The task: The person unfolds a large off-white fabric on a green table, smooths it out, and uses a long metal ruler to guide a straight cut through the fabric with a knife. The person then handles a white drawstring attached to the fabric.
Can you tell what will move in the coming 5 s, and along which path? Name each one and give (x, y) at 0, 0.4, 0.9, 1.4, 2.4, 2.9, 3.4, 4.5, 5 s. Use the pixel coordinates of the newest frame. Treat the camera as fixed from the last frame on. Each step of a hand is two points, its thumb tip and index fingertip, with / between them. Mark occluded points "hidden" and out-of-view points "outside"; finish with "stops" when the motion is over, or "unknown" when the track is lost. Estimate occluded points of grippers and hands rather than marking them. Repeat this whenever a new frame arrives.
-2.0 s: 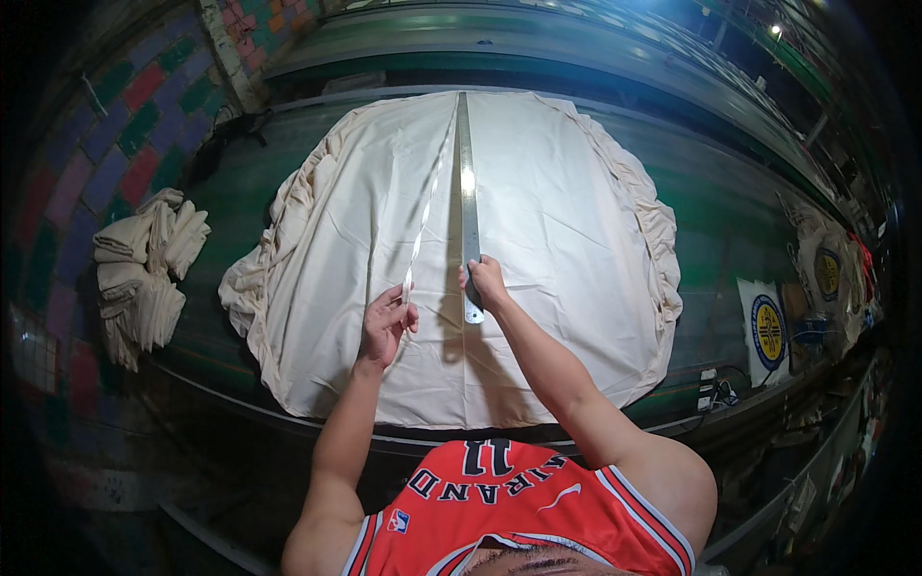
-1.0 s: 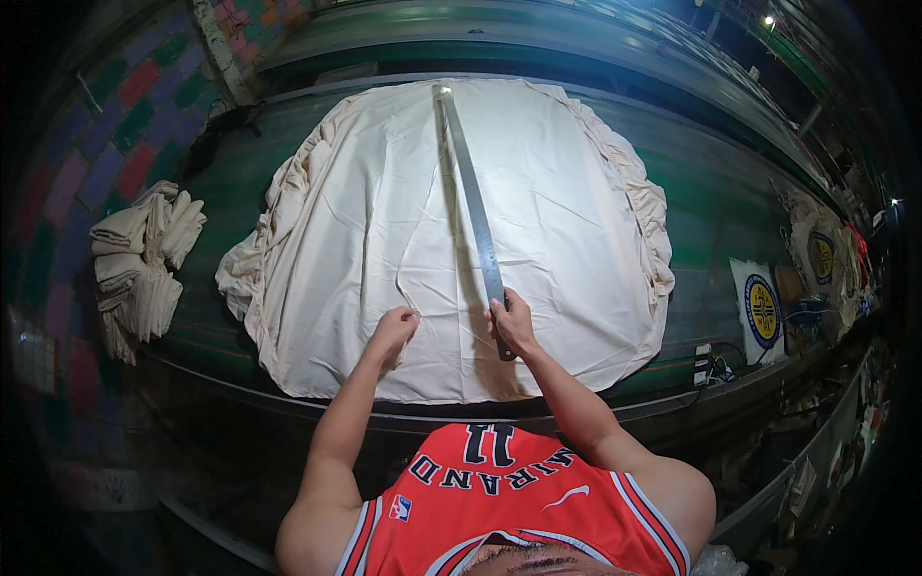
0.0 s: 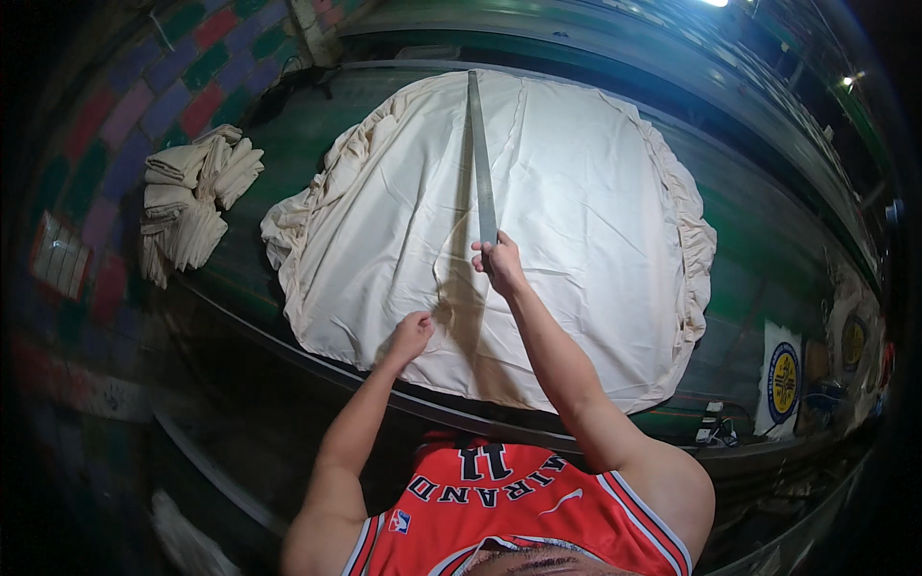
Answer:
large off-white fabric: (501, 235) (483, 229) (463, 230) (468, 231) (474, 227) (470, 227) (463, 223) (501, 238) (503, 240)
long metal ruler: (483, 170) (436, 154) (397, 155) (402, 157) (401, 148) (396, 147) (398, 183) (586, 249) (593, 256)
left hand: (431, 327)/(427, 315) (384, 281)/(382, 272) (359, 286)/(347, 271) (328, 233)/(312, 221) (357, 199)/(366, 186) (335, 204)/(329, 192) (405, 300)/(412, 286) (419, 276)/(408, 256) (457, 325)/(463, 315)
right hand: (486, 245)/(482, 233) (457, 234)/(455, 225) (423, 234)/(426, 223) (430, 240)/(433, 229) (421, 253)/(425, 248) (419, 246)/(422, 248) (432, 282)/(432, 279) (572, 355)/(568, 349) (572, 363)/(573, 365)

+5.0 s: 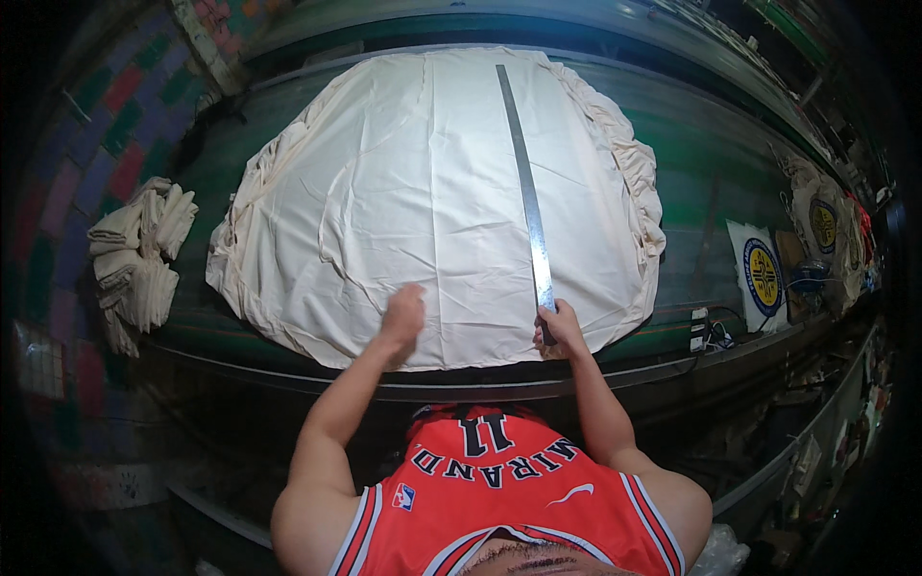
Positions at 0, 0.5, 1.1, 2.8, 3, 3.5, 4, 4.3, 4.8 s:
large off-white fabric: (438, 206) (434, 209) (457, 207) (435, 226) (430, 227) (416, 224) (419, 230) (415, 231) (411, 230)
long metal ruler: (527, 193) (530, 195) (603, 205) (713, 253) stops
left hand: (417, 302)/(419, 290) (470, 351)/(471, 340) (518, 347)/(520, 341) (440, 349)/(440, 342) (440, 343)/(440, 336) (415, 340)/(418, 330) (442, 379)/(445, 365) (440, 375)/(436, 365) (431, 367)/(426, 349)
right hand: (541, 307)/(543, 309) (532, 314)/(541, 309) (584, 325)/(589, 321) (461, 386)/(460, 370) (442, 367)/(453, 339) (448, 349)/(453, 344) (444, 354)/(444, 353) (448, 353)/(443, 353) (444, 374)/(437, 364)

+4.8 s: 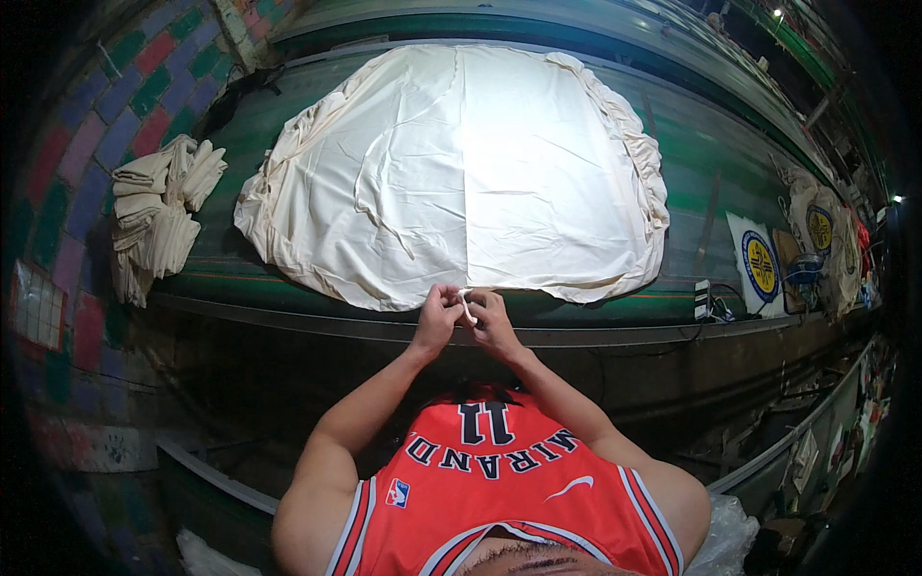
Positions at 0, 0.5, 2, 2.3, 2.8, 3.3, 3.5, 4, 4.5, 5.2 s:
white drawstring: (467, 307) (470, 314) (464, 291) (467, 286) (443, 301) (444, 314) (438, 314) (403, 307) stops
left hand: (461, 306)/(456, 290) (477, 340)/(484, 342) (433, 273)/(450, 276) (468, 343)/(483, 353) (455, 376)/(451, 372) (413, 320)/(407, 311) (438, 313)/(430, 288) (430, 313)/(434, 313) (360, 283)/(343, 270) (347, 294)/(337, 284)
right hand: (472, 316)/(466, 303) (477, 299)/(465, 298) (469, 363)/(463, 358) (478, 288)/(481, 302) (464, 351)/(456, 334) (517, 296)/(516, 283) (529, 296)/(529, 286) (540, 309)/(532, 307) (537, 315)/(527, 313) (531, 325)/(520, 321)

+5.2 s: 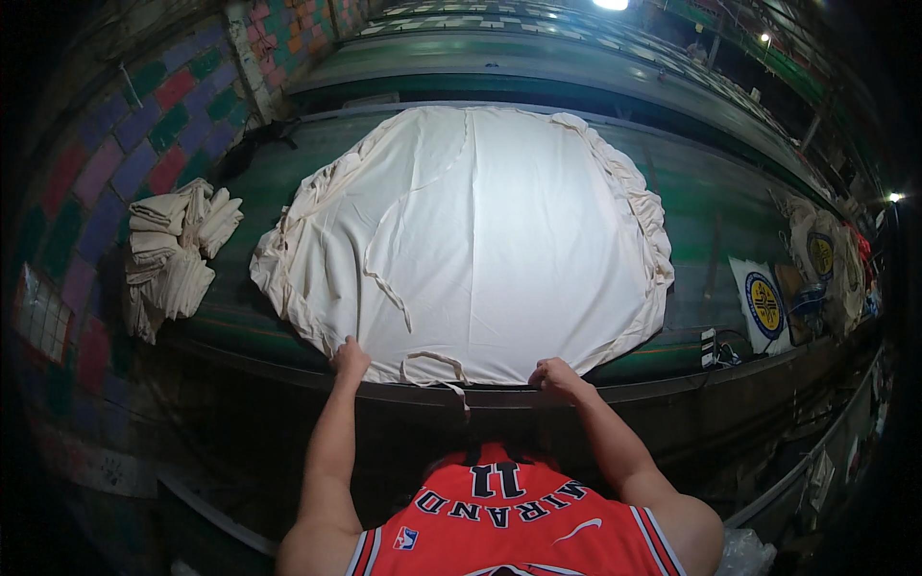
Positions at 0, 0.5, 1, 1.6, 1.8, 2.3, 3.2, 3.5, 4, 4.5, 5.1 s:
left hand: (361, 354)/(352, 344) (367, 319)/(356, 308) (357, 325)/(358, 321) (357, 324)/(356, 330) (357, 326)/(354, 332) (350, 252)/(345, 247) (356, 225)/(356, 221) (352, 209)/(353, 206) (345, 212)/(343, 207) (360, 233)/(349, 226) (321, 257)/(315, 260)
right hand: (542, 386)/(531, 382) (555, 369)/(551, 362) (550, 369)/(552, 360) (519, 356)/(527, 355) (514, 343)/(519, 343) (463, 321)/(463, 317) (423, 316)/(427, 315) (422, 314)/(427, 313) (420, 310)/(424, 309) (419, 314)/(425, 312) (380, 355)/(380, 347)

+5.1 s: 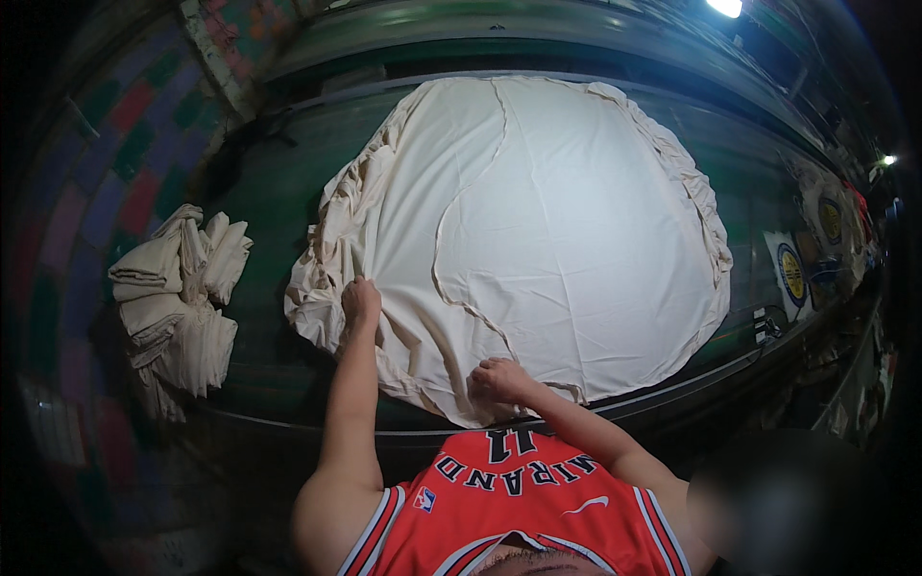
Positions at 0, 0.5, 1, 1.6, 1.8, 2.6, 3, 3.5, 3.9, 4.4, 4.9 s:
large off-white fabric: (516, 248) (517, 244) (518, 245) (508, 242) (510, 242) (518, 243) (522, 247) (533, 240) stops
left hand: (371, 281)/(362, 285) (412, 318)/(403, 299) (434, 325)/(417, 311) (431, 350)/(425, 339) (440, 375)/(434, 364) (436, 384)/(435, 367) (453, 368)/(452, 352) (552, 333)/(555, 325) (661, 331)/(665, 324) (656, 331)/(657, 322) (642, 334)/(640, 326)
right hand: (481, 389)/(478, 380) (496, 378)/(495, 371) (583, 352)/(583, 350) (612, 371)/(609, 365) (654, 373)/(647, 367) (654, 377)/(648, 377) (652, 374)/(649, 372) (681, 357)/(680, 354) (728, 317)/(728, 312) (719, 302)/(728, 294) (721, 297)/(728, 289)

